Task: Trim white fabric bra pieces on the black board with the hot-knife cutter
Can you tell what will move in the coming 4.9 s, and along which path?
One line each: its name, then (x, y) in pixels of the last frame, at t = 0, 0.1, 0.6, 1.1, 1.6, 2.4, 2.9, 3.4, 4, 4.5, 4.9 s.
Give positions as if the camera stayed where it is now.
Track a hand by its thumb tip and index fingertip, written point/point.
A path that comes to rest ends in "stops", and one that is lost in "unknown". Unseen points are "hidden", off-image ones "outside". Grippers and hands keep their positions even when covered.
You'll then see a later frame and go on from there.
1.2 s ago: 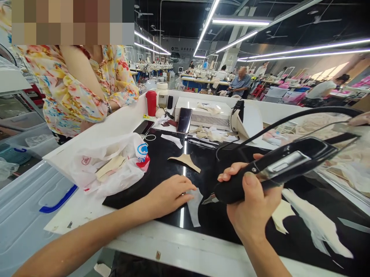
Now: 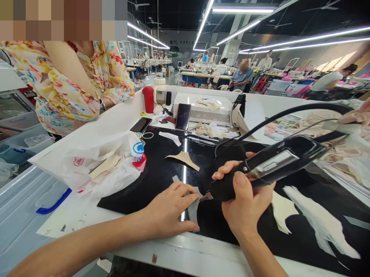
black hot-knife cutter: (265, 168) (264, 168) (269, 170) (274, 175) (272, 182) (277, 193) (294, 186) (306, 174) (277, 182) (290, 190) (287, 187)
sheer white fabric piece: (193, 204) (193, 204) (193, 205) (193, 204) (192, 204) (193, 204) (198, 198) (203, 209) (201, 213) stops
left hand: (198, 233)/(202, 199) (198, 234)/(202, 199) (198, 233)/(204, 199) (199, 233)/(204, 200) (198, 232)/(204, 201) (198, 233)/(206, 201) (192, 207)/(197, 200) (197, 210)/(203, 211) (196, 229)/(210, 213) (196, 228)/(212, 214) (196, 229)/(213, 220)
right hand: (234, 168)/(249, 157) (233, 169)/(248, 158) (235, 172)/(250, 159) (237, 179)/(252, 164) (236, 186)/(249, 170) (243, 196)/(253, 176) (253, 187)/(266, 171) (268, 173)/(283, 161) (242, 184)/(254, 168) (252, 192)/(263, 174) (248, 187)/(261, 172)

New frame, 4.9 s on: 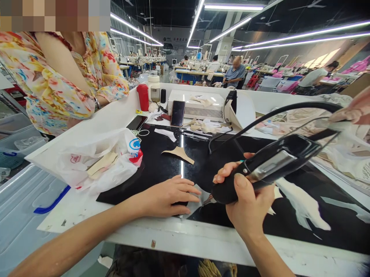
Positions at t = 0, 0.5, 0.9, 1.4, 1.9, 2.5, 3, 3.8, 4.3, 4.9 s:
black hot-knife cutter: (266, 168) (263, 164) (260, 169) (257, 174) (254, 174) (285, 162) (271, 158) (273, 157) (292, 156) (280, 150)
sheer white fabric piece: (198, 201) (198, 198) (197, 197) (197, 198) (194, 194) (196, 194) (195, 196) (196, 196) (195, 196) (193, 195)
left hand: (191, 215)/(206, 206) (190, 219)/(206, 209) (190, 220)/(205, 209) (190, 220)/(204, 209) (189, 218)/(202, 204) (191, 218)/(201, 206) (196, 215)/(208, 197) (195, 214)/(207, 198) (200, 200)/(209, 190) (207, 202)/(216, 186)
right hand: (233, 171)/(245, 158) (236, 167)/(247, 153) (232, 173)/(243, 158) (228, 179)/(238, 163) (227, 180)/(238, 161) (252, 164)/(264, 150) (240, 161)/(252, 150) (242, 159)/(255, 149) (259, 156)/(272, 146) (250, 154)/(264, 144)

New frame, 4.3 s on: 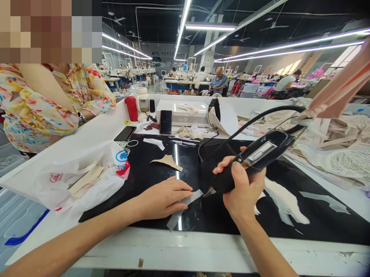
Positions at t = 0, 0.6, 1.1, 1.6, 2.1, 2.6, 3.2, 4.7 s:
black hot-knife cutter: (252, 160) (246, 158) (242, 159) (259, 151) stops
sheer white fabric piece: (183, 205) (182, 204) (181, 204) (180, 201) (175, 201) (171, 183) (170, 167) (165, 161)
left hand: (187, 209)/(197, 198) (195, 211)/(204, 192) (194, 207)/(204, 189) (177, 193)/(176, 191) (176, 190)/(173, 191) (170, 184)/(169, 173) (166, 165)/(168, 157) (157, 158)/(163, 155)
right hand: (232, 161)/(242, 151) (225, 159)/(237, 149) (223, 159)/(234, 149) (251, 164)/(287, 151) (185, 190)/(181, 190) (178, 180)/(178, 181) (176, 169)/(174, 169) (172, 162)/(171, 165)

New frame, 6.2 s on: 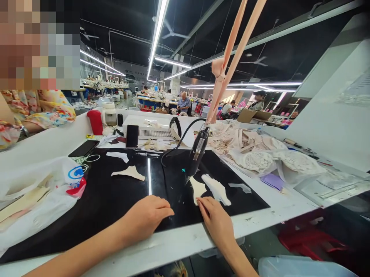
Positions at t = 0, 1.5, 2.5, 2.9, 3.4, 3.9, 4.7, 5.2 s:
sheer white fabric piece: hidden (204, 203) (143, 223) (144, 213) stops
sheer white fabric piece: hidden hidden hidden hidden hidden (220, 189) (219, 172) (225, 172)
left hand: (164, 212)/(173, 216) (185, 194)/(192, 202) (141, 209)/(140, 211) (138, 193)/(140, 191) (140, 193)/(140, 192) (140, 194)/(141, 193) (137, 196)/(141, 196) (148, 197)/(151, 197)
right hand: (200, 202)/(196, 202) (225, 186)/(215, 188) (161, 219)/(161, 223) (169, 216)/(166, 214) (229, 203)/(226, 199) (228, 189)/(225, 189) (233, 162)/(233, 163) (238, 163)/(236, 163)

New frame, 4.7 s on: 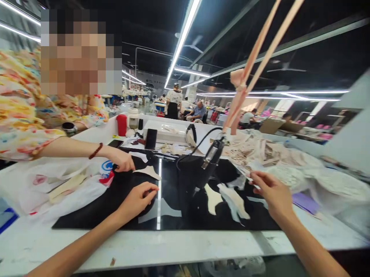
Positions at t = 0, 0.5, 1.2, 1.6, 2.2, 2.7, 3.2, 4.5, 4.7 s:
sheer white fabric piece: (238, 181) (245, 181) (250, 181) (274, 169) (230, 222) (198, 233) (190, 240) (182, 226) (181, 226)
left hand: (157, 191)/(160, 192) (167, 193)/(169, 194) (246, 213)/(243, 201) (244, 209)/(243, 205) (231, 232)/(227, 221) (202, 232)/(197, 234) (198, 226)/(194, 235) (166, 222)/(164, 222) (163, 220)/(163, 220)
right hand: (254, 172)/(254, 174) (259, 172)/(257, 174) (265, 173)/(263, 175) (286, 173)/(282, 173) (235, 212)/(231, 215) (214, 228)/(199, 241) (197, 254)/(195, 268) (204, 228)/(201, 221) (203, 227)/(200, 222)

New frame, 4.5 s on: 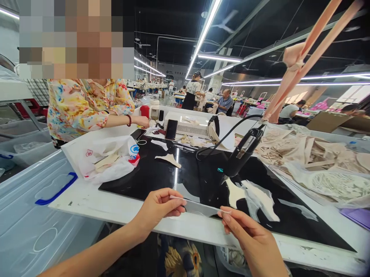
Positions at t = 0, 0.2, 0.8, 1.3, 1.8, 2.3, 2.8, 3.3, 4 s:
sheer white fabric piece: (201, 209) (200, 208) (183, 209) (192, 202) (190, 205) (185, 202) (181, 191) (181, 194) (180, 194)
left hand: (186, 201)/(184, 202) (183, 199)/(182, 200) (182, 210)/(185, 209) (187, 206)/(193, 198) (188, 198)/(187, 206) (188, 194)/(183, 206) (178, 186)/(177, 183) (176, 191)/(174, 196) (175, 193)/(175, 195)
right hand: (223, 215)/(220, 209) (222, 213)/(219, 209) (208, 222)/(213, 202) (190, 212)/(189, 218) (198, 205)/(196, 206) (193, 202)/(190, 204) (190, 190)/(186, 188) (187, 192)/(182, 188) (186, 192)/(182, 189)

